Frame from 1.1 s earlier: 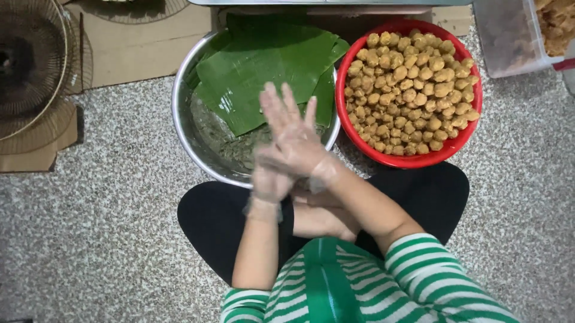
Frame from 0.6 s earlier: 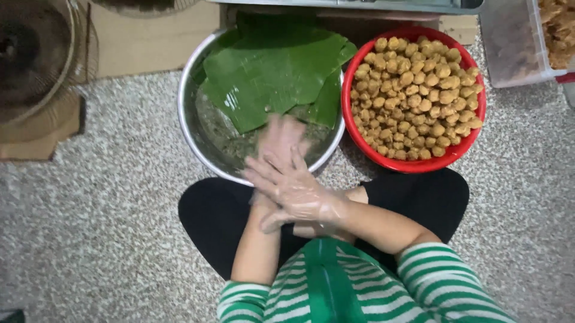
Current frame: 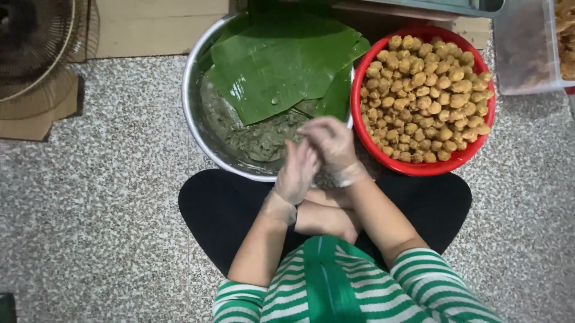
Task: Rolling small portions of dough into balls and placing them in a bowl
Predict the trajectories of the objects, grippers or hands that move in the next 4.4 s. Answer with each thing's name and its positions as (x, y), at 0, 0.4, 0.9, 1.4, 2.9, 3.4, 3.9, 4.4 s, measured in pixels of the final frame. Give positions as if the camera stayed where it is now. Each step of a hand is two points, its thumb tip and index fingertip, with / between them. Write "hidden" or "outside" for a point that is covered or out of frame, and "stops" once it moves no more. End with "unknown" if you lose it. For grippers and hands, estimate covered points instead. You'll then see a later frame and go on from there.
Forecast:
left hand: (281, 141)/(316, 129) (278, 137)/(301, 132) (283, 142)/(302, 136) (271, 136)/(294, 131) (282, 131)/(297, 137) (284, 138)/(285, 127) (235, 128)/(237, 122) (262, 126)/(267, 117)
right hand: (308, 133)/(309, 121) (364, 99)/(349, 108) unknown

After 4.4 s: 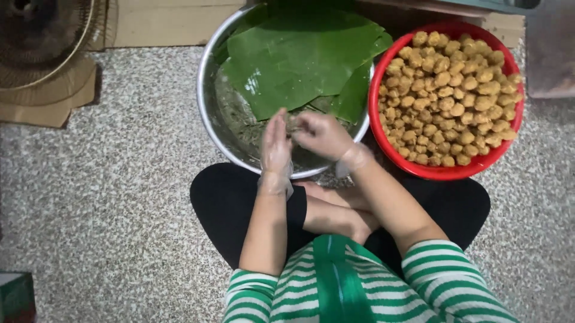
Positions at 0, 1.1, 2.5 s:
left hand: (277, 117)/(282, 109) (294, 121)/(301, 118) (266, 123)/(298, 103)
right hand: (297, 137)/(298, 127) (317, 125)/(317, 114) (266, 183)/(256, 126)

